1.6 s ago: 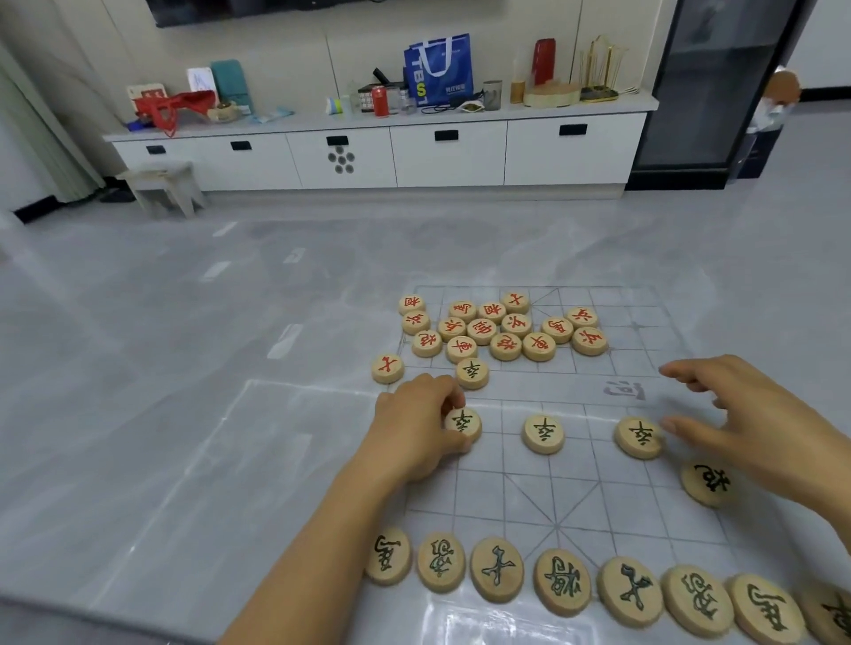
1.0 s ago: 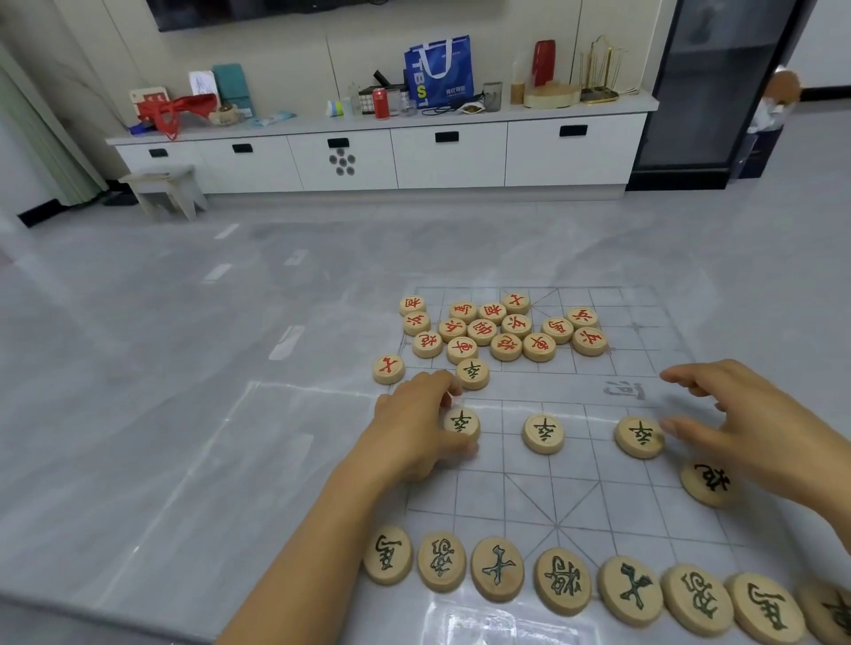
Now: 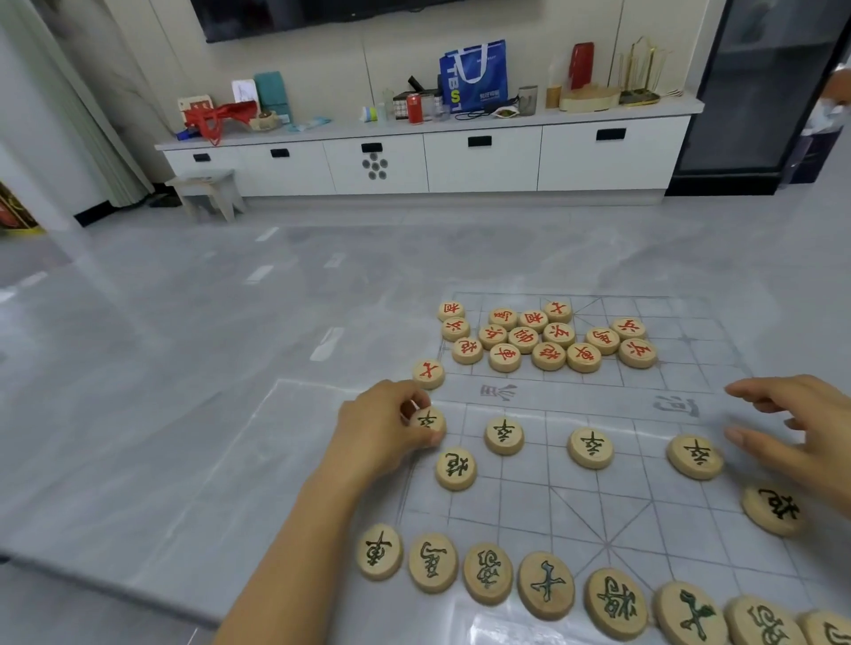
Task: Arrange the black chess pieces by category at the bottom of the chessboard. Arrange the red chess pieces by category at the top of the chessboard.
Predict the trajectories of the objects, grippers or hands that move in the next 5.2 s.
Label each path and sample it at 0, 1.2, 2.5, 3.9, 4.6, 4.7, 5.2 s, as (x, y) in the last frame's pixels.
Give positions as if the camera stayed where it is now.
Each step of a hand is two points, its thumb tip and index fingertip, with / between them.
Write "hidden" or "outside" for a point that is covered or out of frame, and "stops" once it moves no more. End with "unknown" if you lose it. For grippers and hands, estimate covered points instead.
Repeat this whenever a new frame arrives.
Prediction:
red general chess piece (帥): (524, 338) (524, 338) (520, 337) (586, 287) (579, 290) (573, 294) (571, 292)
red advisor chess piece (士): (558, 311) (558, 311) (558, 311) (558, 311) (535, 315) stops
left hand: (444, 430)/(431, 400) (443, 433)/(436, 392) (471, 307)/(474, 302) (495, 293)/(497, 288) (542, 312)/(546, 299) (538, 314)/(542, 293) (539, 321)/(539, 289)
right hand: (713, 439)/(713, 392) (769, 445)/(747, 398) (516, 326)/(523, 310) (576, 293)/(581, 269) (576, 305)/(571, 279) stops

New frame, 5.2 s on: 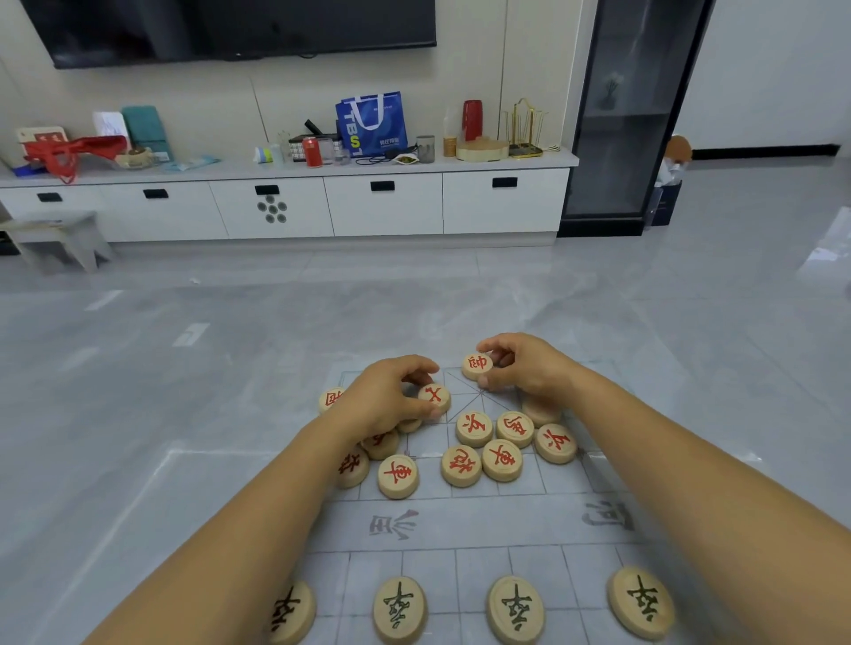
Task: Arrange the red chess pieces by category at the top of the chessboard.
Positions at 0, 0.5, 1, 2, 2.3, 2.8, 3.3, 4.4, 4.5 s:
red advisor chess piece (士): (433, 398) (434, 398) (433, 399) (363, 522) (362, 535) (366, 536) (276, 455) (282, 457) (284, 454)
red advisor chess piece (士): (299, 508) (299, 508) (299, 508) (299, 508) (299, 508) (299, 508) (299, 508) (348, 437) (468, 371)
left hand: (443, 407)/(441, 364) (419, 413)/(423, 381) (442, 403)/(444, 372) (411, 523)/(366, 489) (364, 558)/(362, 496) (370, 540)/(402, 496) (291, 467)/(290, 427) (292, 468)/(287, 438) (295, 465)/(289, 436)
right hand: (477, 379)/(474, 347) (537, 377)/(527, 370) (534, 383)/(518, 377) (541, 470)/(545, 433) (539, 439)/(543, 421) (545, 444)/(543, 433) (553, 432)/(543, 431) (329, 441)/(354, 413) (450, 372)/(462, 352)

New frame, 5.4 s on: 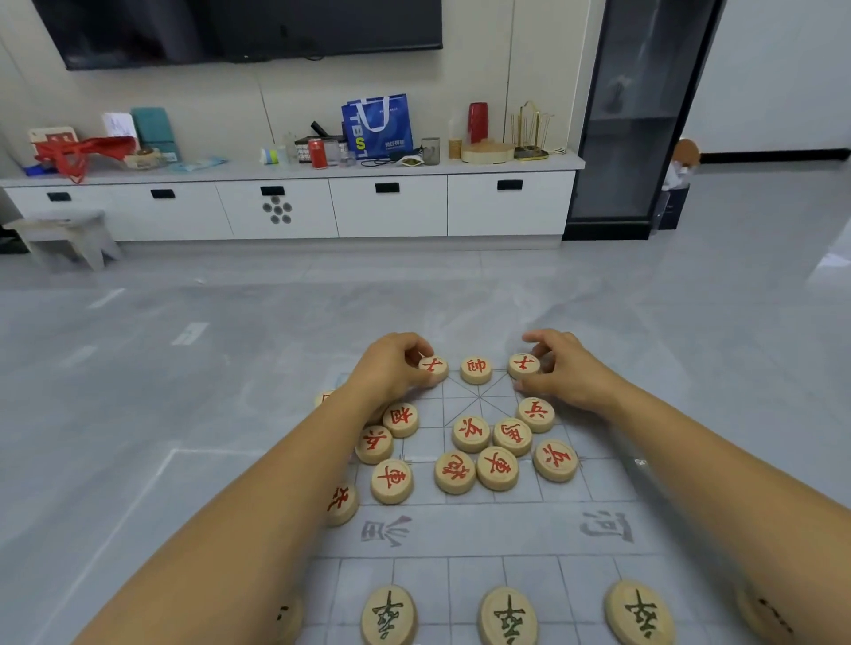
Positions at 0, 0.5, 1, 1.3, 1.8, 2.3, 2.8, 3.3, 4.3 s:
red elephant chess piece (相): (400, 419) (400, 419) (400, 419) (400, 419) (400, 419) (400, 419) (402, 420) (414, 410) (295, 381)
left hand: (436, 376)/(432, 352) (441, 374)/(437, 350) (447, 374)/(439, 353) (448, 375)/(438, 353) (449, 381)/(437, 347) (346, 388)/(350, 376) (390, 408)/(424, 395) (429, 406)/(419, 390) (312, 387)/(297, 371)
right hand: (515, 381)/(518, 339) (511, 373)/(508, 342) (506, 373)/(512, 347) (506, 373)/(514, 346) (504, 375)/(515, 343) (552, 339)/(540, 338) (558, 401)/(545, 400) (571, 404)/(557, 398) (558, 389)/(544, 389)

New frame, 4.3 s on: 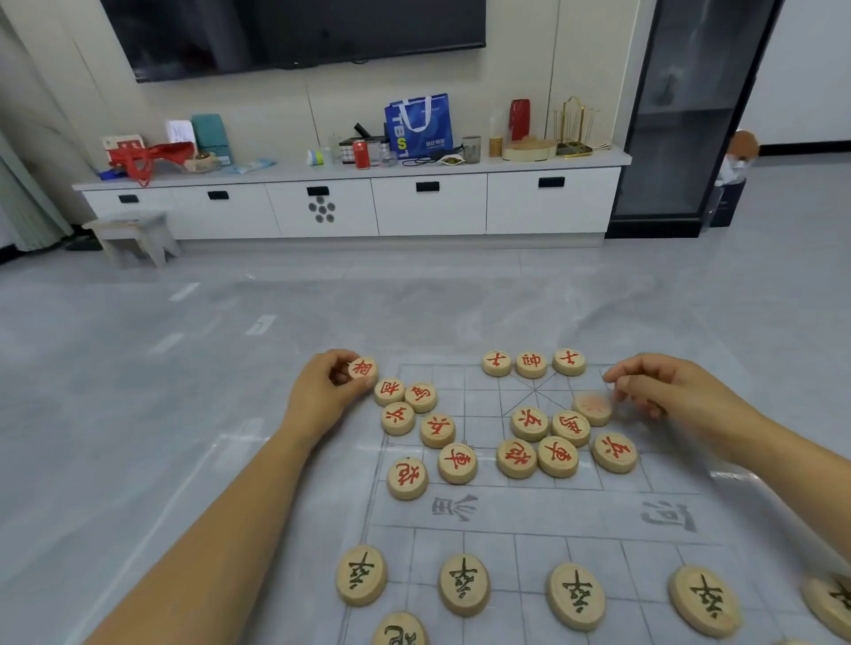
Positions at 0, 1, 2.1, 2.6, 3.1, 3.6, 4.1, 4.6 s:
red elephant chess piece (相): (362, 368) (367, 374) (460, 361) stops
red elephant chess piece (相): (390, 391) hidden (613, 364) (605, 362) stops
left hand: (376, 375)/(362, 360) (382, 380)/(367, 367) (475, 373)/(453, 355) (469, 372)/(465, 353) (468, 371)/(464, 350) stops
right hand: (614, 383)/(601, 383) (595, 333)/(617, 345) (598, 366)/(612, 350) (595, 366)/(605, 345) stops

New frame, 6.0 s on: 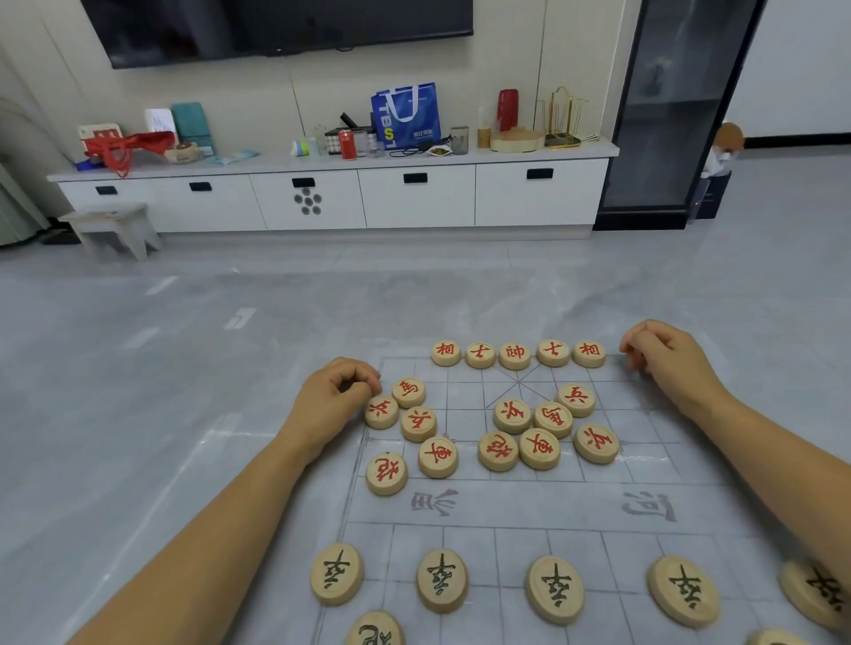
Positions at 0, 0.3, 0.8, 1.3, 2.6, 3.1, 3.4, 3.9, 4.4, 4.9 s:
red horse chess piece (馬): (408, 391) (408, 391) (408, 391) (408, 391) (392, 390) (393, 390) (394, 388) (394, 389) (394, 387) (392, 366)
red horse chess piece (馬): (553, 419) (553, 419) (553, 419) (553, 419) (552, 417) (599, 380) (644, 391) (639, 386) (640, 385) (633, 358)
left hand: (363, 391)/(379, 391) (370, 395)/(383, 396) (387, 429)/(379, 407) (391, 422)/(385, 381) (404, 397)/(391, 380) (402, 398)/(395, 376) (400, 397)/(388, 366) (398, 395)/(390, 375) (396, 396)/(392, 363) (404, 369)/(384, 352)
right hand: (633, 334)/(619, 352) (646, 329)/(630, 345) (581, 408)/(576, 409) (623, 378)/(611, 392) (565, 430)/(530, 394) (584, 383)/(587, 356) (626, 410)/(632, 370) (628, 402)/(637, 375) (625, 404)/(634, 375) (622, 370)/(634, 346)

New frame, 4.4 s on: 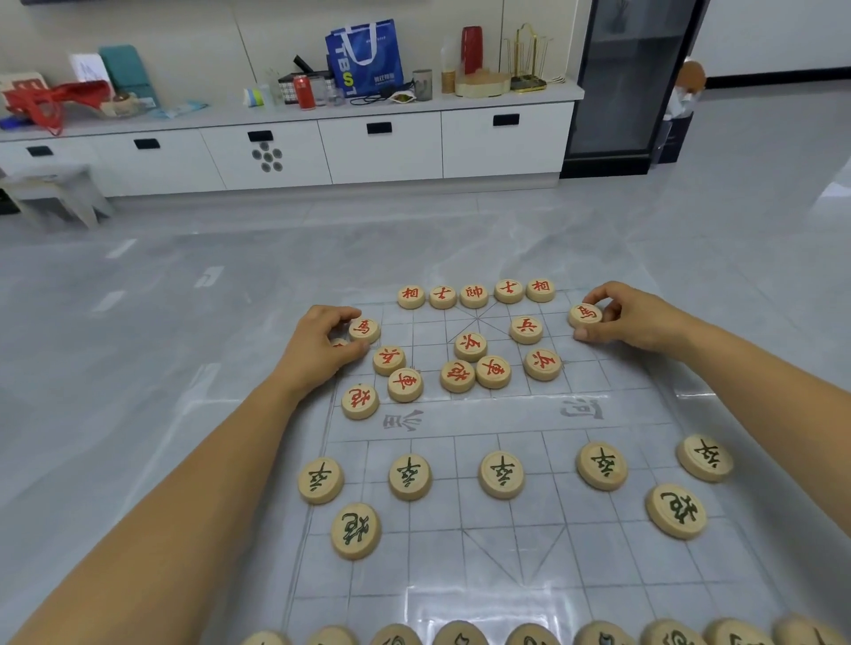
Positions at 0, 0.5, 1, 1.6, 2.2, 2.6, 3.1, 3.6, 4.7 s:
red horse chess piece (馬): (364, 330) (362, 312) (367, 307) (372, 302) (374, 303) (374, 303) (376, 302) stops
red horse chess piece (馬): (585, 315) (580, 292) (573, 291) stops
left hand: (367, 338)/(361, 309) (373, 314)/(354, 300) (373, 310)/(358, 297) (389, 306)/(356, 291) (379, 317)/(370, 291) (381, 307)/(368, 292) (382, 305)/(370, 289) (387, 305)/(371, 292) (341, 318)/(323, 305)
right hand: (570, 331)/(579, 306) (569, 302)/(581, 281) (563, 299)/(572, 279) (565, 295)/(573, 277) (570, 297)/(574, 276) (567, 298)/(576, 281) (567, 290)/(577, 275) (565, 288)/(579, 275) (574, 294)/(590, 271)

